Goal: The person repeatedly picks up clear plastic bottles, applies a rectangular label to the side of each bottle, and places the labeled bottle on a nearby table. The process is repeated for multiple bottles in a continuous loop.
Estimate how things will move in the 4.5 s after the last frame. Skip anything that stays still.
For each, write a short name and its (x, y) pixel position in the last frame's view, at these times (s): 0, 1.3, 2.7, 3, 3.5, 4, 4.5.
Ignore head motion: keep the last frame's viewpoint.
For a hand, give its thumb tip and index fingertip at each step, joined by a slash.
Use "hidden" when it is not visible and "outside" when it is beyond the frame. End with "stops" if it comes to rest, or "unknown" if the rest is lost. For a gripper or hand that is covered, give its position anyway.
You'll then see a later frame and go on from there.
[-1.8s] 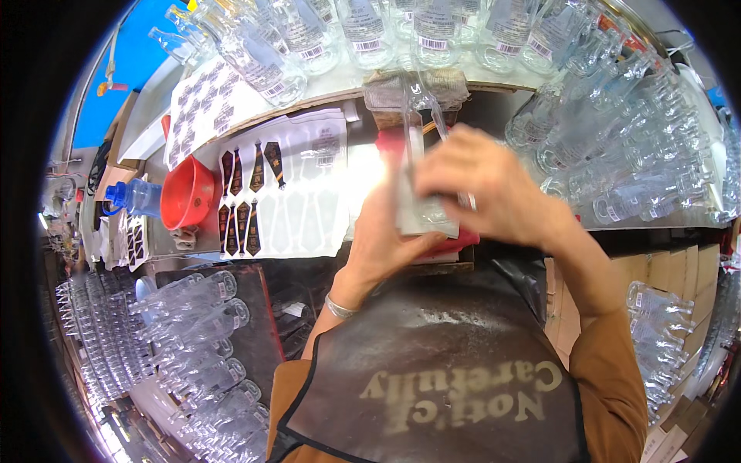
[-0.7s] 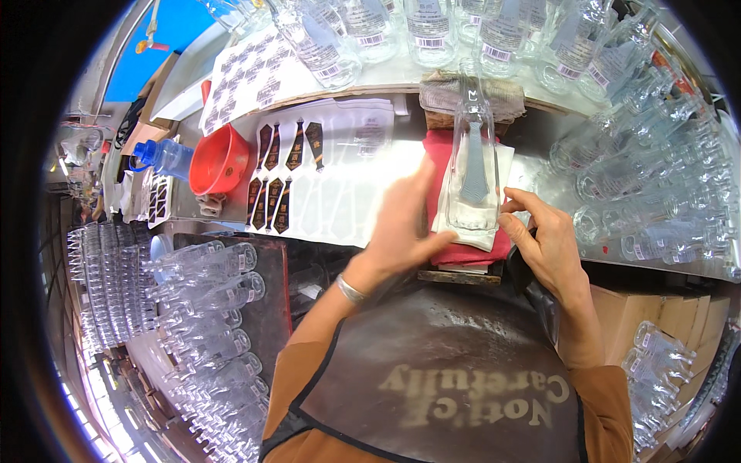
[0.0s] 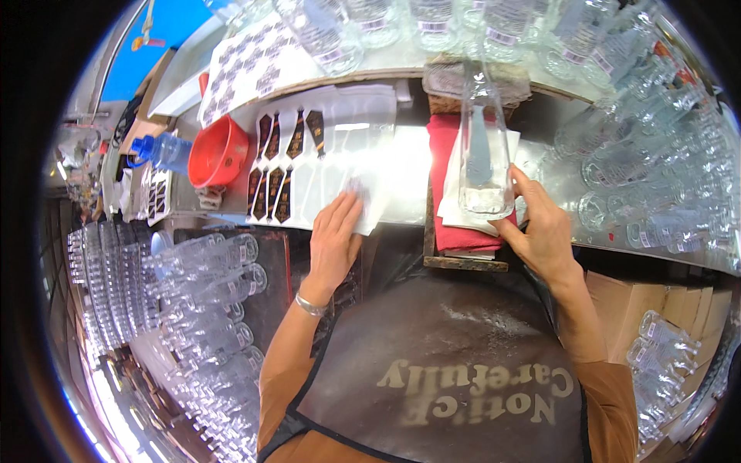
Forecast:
black scraper card: hidden hidden (524, 211) (544, 170) (516, 134) (510, 102) (501, 68)
transparent barcode label: (357, 192) (493, 159) (493, 153) stops
left hand: (355, 229)/(359, 204) (480, 174)/(481, 124) (477, 162)/(473, 120) (480, 169)/(477, 124) (481, 168)/(470, 116) (488, 216)/(454, 130) (488, 216)/(424, 131)
right hand: (500, 218)/(513, 166) (499, 221)/(510, 162) (499, 152)/(490, 133) (560, 129)/(539, 137) (517, 129)/(515, 101) (492, 222)/(477, 213) (498, 72)/(502, 55)

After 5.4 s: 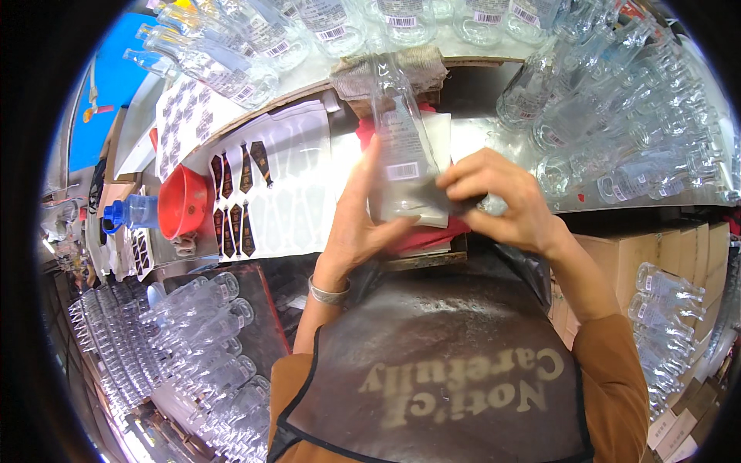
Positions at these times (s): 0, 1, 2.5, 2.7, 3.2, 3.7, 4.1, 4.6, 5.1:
clear bottle: (399, 145) (399, 139) (398, 135) (404, 132) (403, 131) (403, 131) (403, 131) (403, 131) (411, 135)
black scraper card: (452, 197) hidden (461, 169) (468, 167) (509, 169) (510, 178) (502, 196) (478, 186) (472, 202)
transparent barcode label: (399, 150) (401, 133) (398, 130) (374, 125) (301, 130) (300, 138) stops
transparent barcode label: hidden hidden hidden hidden (207, 126) (203, 131) (346, 82) (413, 137) (417, 137)
left hand: (411, 216)/(376, 134) (408, 211)/(374, 139) (406, 148)/(389, 143) (366, 139)/(361, 142) (322, 148)/(307, 132) (207, 143)/(206, 139) (339, 119)/(340, 105) (401, 158)/(394, 115) (411, 163)/(392, 113)
right hand: (465, 207)/(456, 191) (419, 186)/(414, 177) (411, 122)/(419, 119) (428, 114)/(422, 120) (488, 112)/(469, 121) (489, 124)/(473, 130) (478, 136)/(463, 137) (448, 130)/(442, 119) (434, 142)/(429, 125)

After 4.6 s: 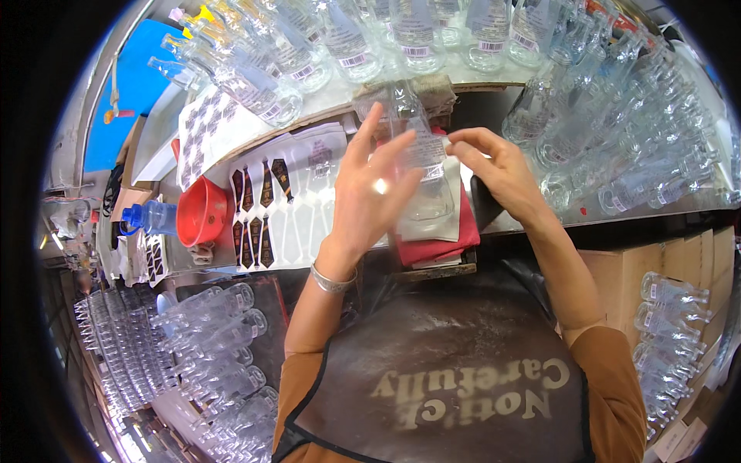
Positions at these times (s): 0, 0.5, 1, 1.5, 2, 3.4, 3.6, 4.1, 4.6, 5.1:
black scraper card: (485, 201) (480, 216) (471, 217) (469, 222) (469, 225) (450, 153) (458, 137) (447, 156) (436, 175) (426, 195)
left hand: (415, 176)/(408, 137) (424, 181)/(407, 136) (412, 173)/(402, 131) (405, 176)/(405, 134) (415, 183)/(411, 140) (418, 186)/(412, 141) (417, 190)/(400, 139) (441, 227)/(376, 155) (438, 228)/(392, 163) (422, 232)/(376, 163)
right hand: (457, 151)/(451, 141) (444, 162)/(440, 147) (435, 168)/(440, 149) (435, 170)/(437, 145) (436, 177)/(439, 153) (458, 140)/(452, 116) (464, 150)/(456, 130) (423, 216)/(409, 205) (426, 156)/(409, 146) (438, 181)/(431, 165)

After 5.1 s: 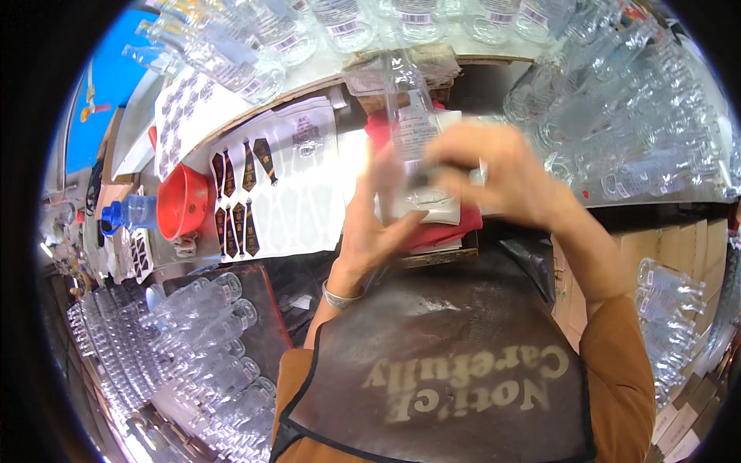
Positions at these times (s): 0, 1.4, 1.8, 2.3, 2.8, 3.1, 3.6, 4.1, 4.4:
clear bottle: (417, 137) (417, 132) (395, 143) (430, 184) (734, 254) (706, 193) (699, 181) (696, 179) (703, 182)
black scraper card: (426, 176) (447, 92) (469, 185) (509, 223) (731, 249) (708, 188) (705, 182) (704, 183) (714, 181)
transparent barcode label: (418, 139) (424, 143) (436, 168) (455, 209) (666, 191) (696, 191) (689, 180) (686, 178) (693, 179)
left hand: (418, 214)/(367, 139) (429, 211)/(372, 137) (379, 119)/(375, 105) (424, 203)/(409, 120) (498, 201)/(479, 131) (478, 169)/(469, 131) (469, 166)/(469, 133) (461, 173)/(463, 138) (460, 174)/(463, 139)
right hand: (440, 161)/(433, 143) (455, 107)/(456, 89) (476, 177)/(455, 164) (473, 159)/(475, 112) unknown

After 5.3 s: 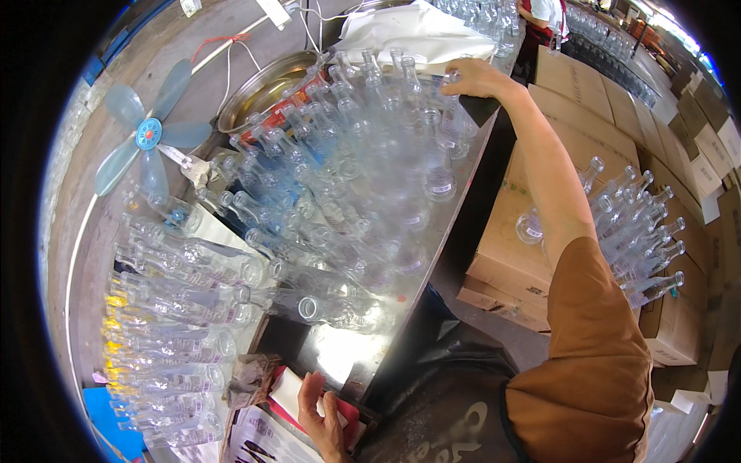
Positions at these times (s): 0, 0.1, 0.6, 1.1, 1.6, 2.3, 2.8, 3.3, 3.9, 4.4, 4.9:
black scraper card: (478, 109) (471, 95) (435, 85) (417, 215) (342, 418) (363, 419) (388, 406) (380, 386) (379, 379) hidden hidden
clear bottle: hidden hidden hidden (337, 197) (289, 397) (295, 390) (299, 385) (299, 379) (299, 379) (297, 389) (292, 391)
black tie-shaped label: (256, 456) (256, 456) (256, 456) (256, 456) (256, 456) (256, 456) (256, 456) outside outside outside (280, 421)
left hand: (328, 393)/(309, 374) (328, 393)/(309, 375) (326, 399)/(305, 382) (323, 413)/(288, 383) (284, 423)/(273, 400) (296, 419)/(272, 406) (300, 418)/(268, 413) outside outside/(307, 460) outside (301, 422)/(295, 414)
right hand: (442, 86)/(450, 69) (431, 70)/(439, 53) (408, 68)/(415, 55) (153, 149)/(210, 98) (289, 412)/(270, 386) (317, 406)/(297, 384) (331, 399)/(313, 384) (337, 375)/(326, 366) (336, 365)/(329, 359) (347, 414)/(307, 389) (341, 416)/(305, 394)

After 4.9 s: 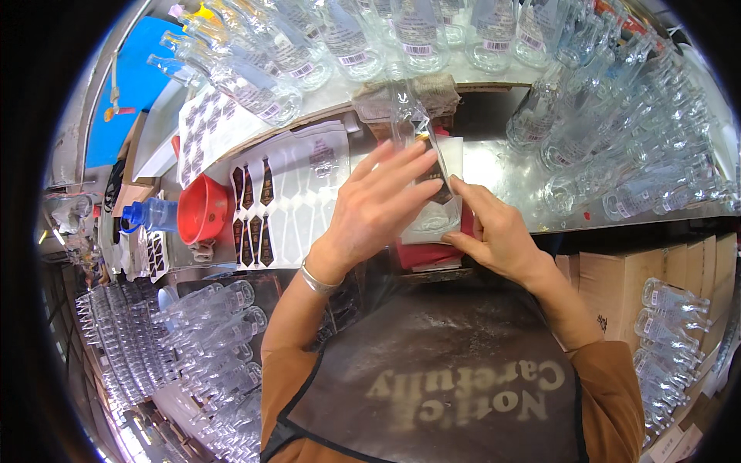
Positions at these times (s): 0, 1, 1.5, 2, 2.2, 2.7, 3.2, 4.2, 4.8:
black scraper card: hidden (468, 233) (489, 246) (481, 251) (478, 251) (477, 251) (480, 245) (429, 112) (467, 162)
left hand: (419, 196)/(437, 182) (422, 171)/(414, 121) (402, 179)/(389, 142) (417, 197)/(393, 144) (416, 191)/(394, 144) (417, 191)/(393, 145) (418, 192)/(394, 144) (422, 194)/(395, 147) (400, 113)/(414, 127)
right hand: (452, 234)/(454, 178) (433, 174)/(441, 150) (452, 180)/(447, 165) (442, 191)/(446, 166) (439, 189)/(446, 166) (438, 189)/(444, 166) (444, 180)/(444, 165) (433, 96)/(412, 77) (428, 104)/(438, 139)

